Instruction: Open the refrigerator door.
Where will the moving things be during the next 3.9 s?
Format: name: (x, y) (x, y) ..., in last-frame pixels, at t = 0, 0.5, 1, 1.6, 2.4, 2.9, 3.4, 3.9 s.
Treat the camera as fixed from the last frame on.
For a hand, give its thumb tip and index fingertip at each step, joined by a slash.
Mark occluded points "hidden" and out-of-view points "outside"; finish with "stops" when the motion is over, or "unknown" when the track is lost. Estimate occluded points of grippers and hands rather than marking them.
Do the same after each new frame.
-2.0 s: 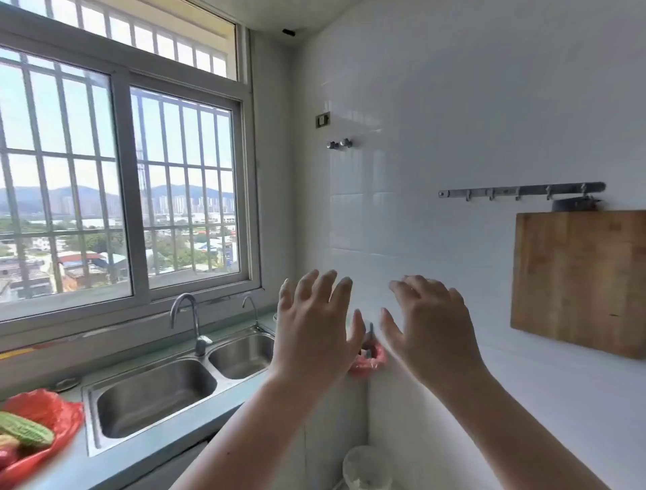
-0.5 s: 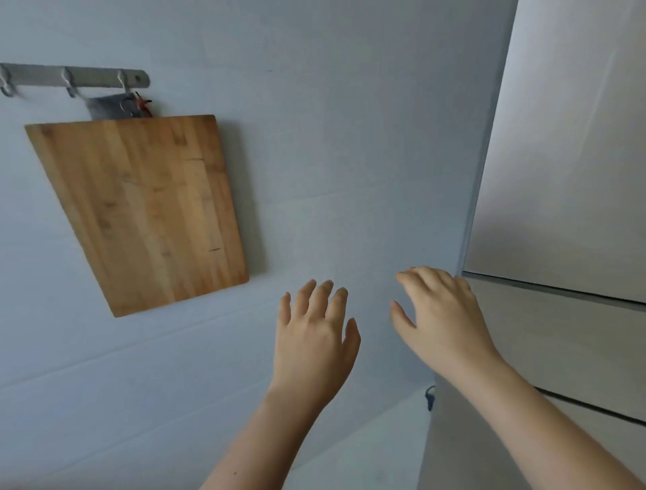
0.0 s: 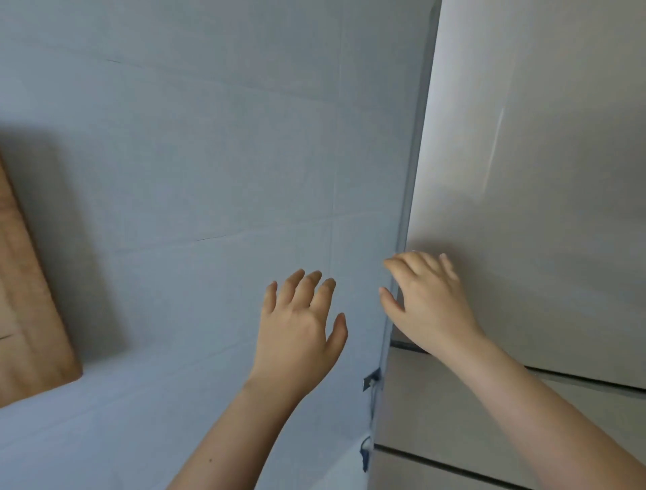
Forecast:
upper refrigerator door: (540, 187) (504, 170) (502, 173) (507, 183) outside hidden hidden hidden
left hand: (338, 313)/(325, 292) (362, 274)/(357, 263) (366, 270)/(366, 260) (368, 273)/(370, 260) (446, 387)/(428, 346) outside/(553, 439) outside unknown
right hand: (387, 290)/(394, 272) (391, 240)/(397, 229) (391, 236)/(413, 236) (400, 244)/(415, 250) (492, 332)/(510, 341) outside unknown

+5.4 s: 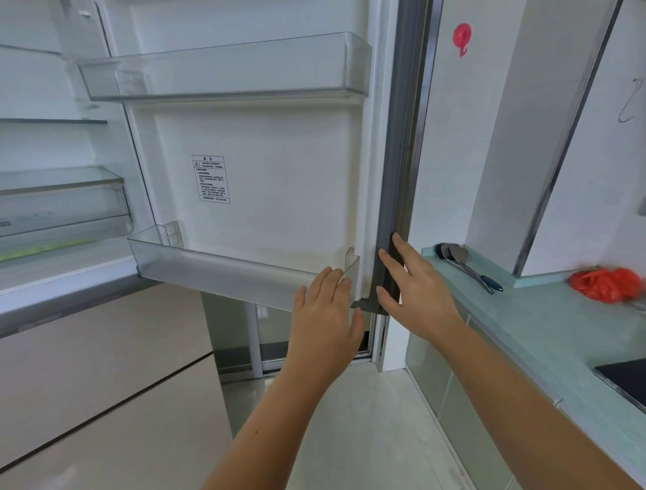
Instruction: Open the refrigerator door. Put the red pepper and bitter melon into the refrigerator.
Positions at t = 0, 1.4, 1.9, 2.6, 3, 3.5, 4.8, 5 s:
upper refrigerator door: (262, 152) outside stops
right hand: (378, 286)/(383, 254) outside unknown

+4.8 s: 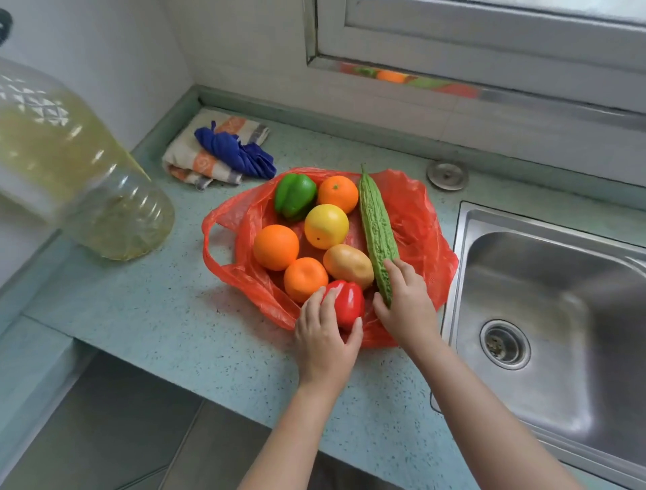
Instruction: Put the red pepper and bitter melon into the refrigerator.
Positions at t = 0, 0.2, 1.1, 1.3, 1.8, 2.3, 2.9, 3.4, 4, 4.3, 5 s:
red bell pepper: (344, 304) (344, 303) (363, 261) (391, 255) (579, 349) hidden hidden hidden hidden hidden hidden
green bitter melon: (378, 234) (380, 235) (405, 207) (438, 204) outside hidden hidden hidden hidden hidden hidden
left hand: (361, 318)/(337, 291) (361, 319)/(335, 292) (380, 275)/(357, 242) (406, 272)/(391, 232) (593, 382)/(601, 320) unknown
right hand: (377, 295)/(387, 260) (378, 295)/(390, 261) (402, 267)/(421, 232) (430, 272)/(451, 233) (619, 417)/outside unknown

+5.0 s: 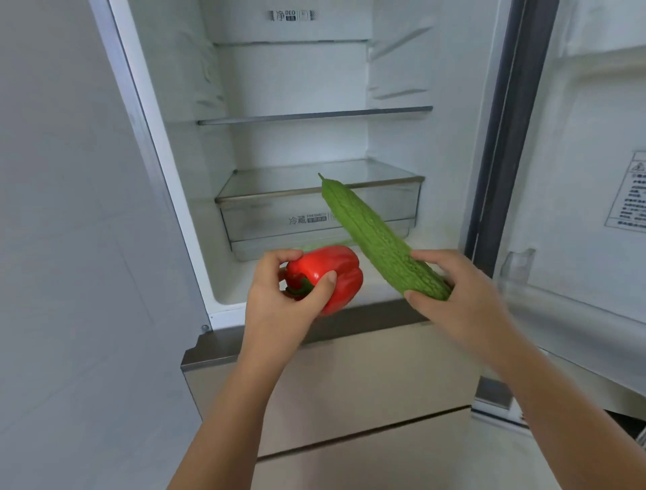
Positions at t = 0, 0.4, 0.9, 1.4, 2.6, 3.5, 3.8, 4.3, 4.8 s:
red bell pepper: (325, 279) (303, 202) (297, 159) (297, 161) (279, 166) stops
green bitter melon: (382, 239) (339, 179) (323, 152) (309, 155) (304, 162) stops
left hand: (333, 276)/(307, 254) (309, 197)/(289, 181) (303, 154)/(293, 139) (305, 156)/(302, 136) (292, 164)/(283, 139) (292, 167)/(269, 140) (282, 169)/(259, 139) (280, 220)/(275, 209) (236, 319)/(225, 301)
right hand: (405, 291)/(406, 250) (361, 210)/(358, 179) (342, 167)/(336, 145) (321, 169)/(316, 151) (319, 165)/(316, 152) (323, 162)/(320, 150) (326, 155)/(325, 148) (308, 210)/(309, 204) (269, 296)/(266, 282)

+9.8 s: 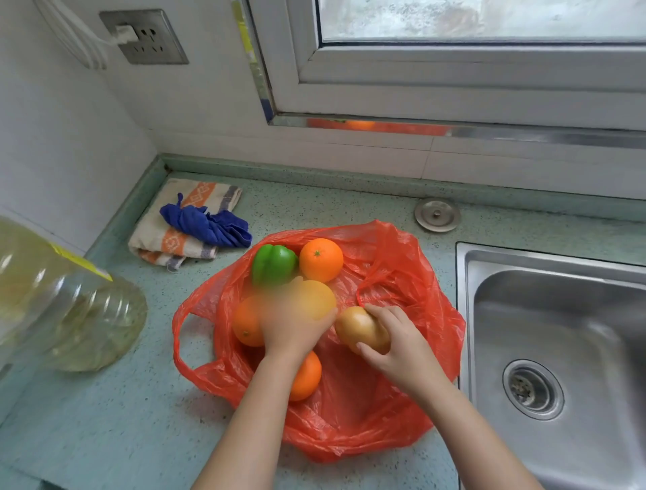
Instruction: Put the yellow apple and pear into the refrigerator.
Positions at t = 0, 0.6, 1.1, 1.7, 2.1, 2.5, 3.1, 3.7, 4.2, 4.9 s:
yellow apple: (313, 301) (339, 335) outside hidden hidden hidden hidden hidden hidden hidden
tan oval pear: (361, 330) (418, 356) outside hidden hidden hidden hidden hidden hidden hidden
left hand: (335, 302)/(296, 270) (368, 368)/(328, 291) outside/(472, 487) unknown
right hand: (355, 343)/(360, 302) (395, 373)/(424, 323) outside unknown

